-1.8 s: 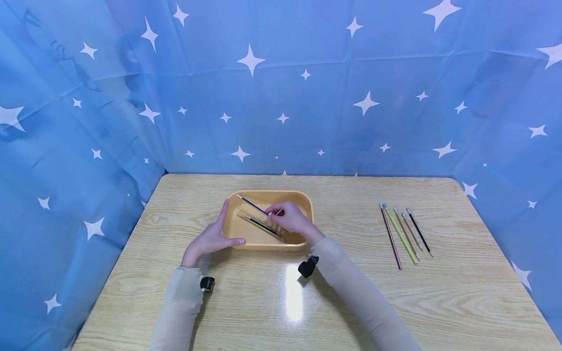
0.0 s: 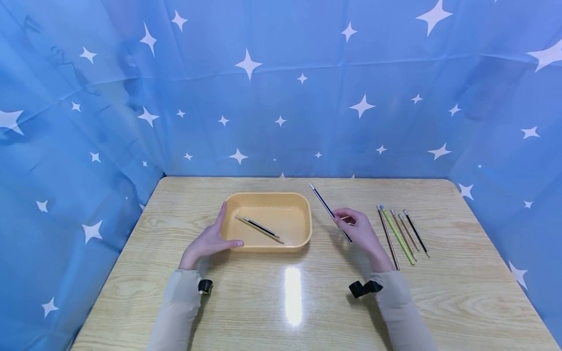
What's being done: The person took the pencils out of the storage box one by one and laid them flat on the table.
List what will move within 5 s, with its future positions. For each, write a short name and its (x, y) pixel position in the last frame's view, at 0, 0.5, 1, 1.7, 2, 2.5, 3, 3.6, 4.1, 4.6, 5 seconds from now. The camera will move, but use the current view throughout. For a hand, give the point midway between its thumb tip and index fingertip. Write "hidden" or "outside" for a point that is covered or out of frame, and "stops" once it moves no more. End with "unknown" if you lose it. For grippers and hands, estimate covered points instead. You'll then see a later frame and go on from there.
long dark blue pencil: (331, 213) (353, 219) (370, 226) (382, 232) (382, 234) stops
right hand: (340, 216) (362, 223) (380, 230) (392, 235) (392, 234) (391, 234) (388, 234) (362, 231) (343, 226) (325, 217) (306, 217)

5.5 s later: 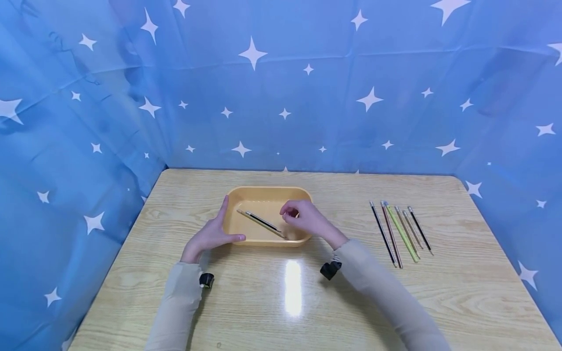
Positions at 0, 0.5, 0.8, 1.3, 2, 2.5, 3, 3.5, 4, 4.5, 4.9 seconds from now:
short black pencil: (264, 221) (264, 221) (264, 221) (264, 221) (264, 224) (265, 223) (266, 219) (268, 213) (276, 209) (297, 205) (317, 208)
right hand: (290, 216) (280, 219) (275, 222) (273, 226) (274, 227) (272, 225) (273, 220) (279, 215) (288, 212) (310, 208) (329, 210)

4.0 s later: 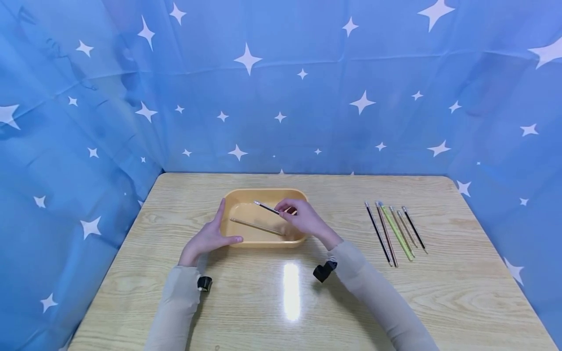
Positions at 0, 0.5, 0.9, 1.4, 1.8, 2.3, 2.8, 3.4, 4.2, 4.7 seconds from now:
short black pencil: (273, 211) (293, 206) (313, 209) (346, 213) (370, 215) (400, 220) (420, 224) (423, 229) stops
right hand: (284, 213) (306, 209) (325, 211) (357, 214) (384, 218) (413, 224) (432, 230) stops

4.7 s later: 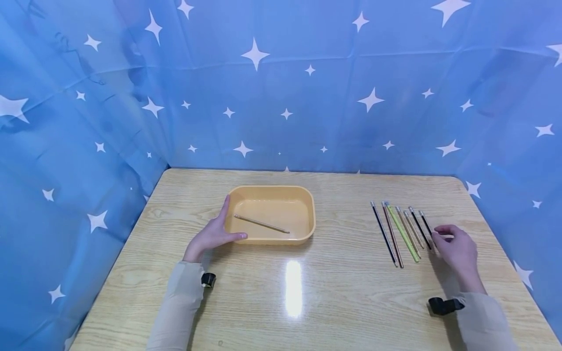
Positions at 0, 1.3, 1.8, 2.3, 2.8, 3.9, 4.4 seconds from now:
right hand: (441, 232) (340, 215) (310, 215) (290, 215) (272, 221) (265, 223) (265, 221)

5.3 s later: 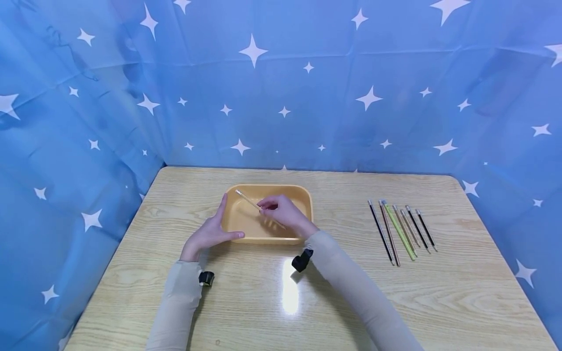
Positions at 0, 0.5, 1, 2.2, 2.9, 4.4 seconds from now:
light wooden pencil: (258, 207) (268, 205) (285, 204) (324, 208) (349, 220) (374, 228)
right hand: (266, 211) (273, 205) (290, 204) (330, 208) (354, 219) (379, 222)

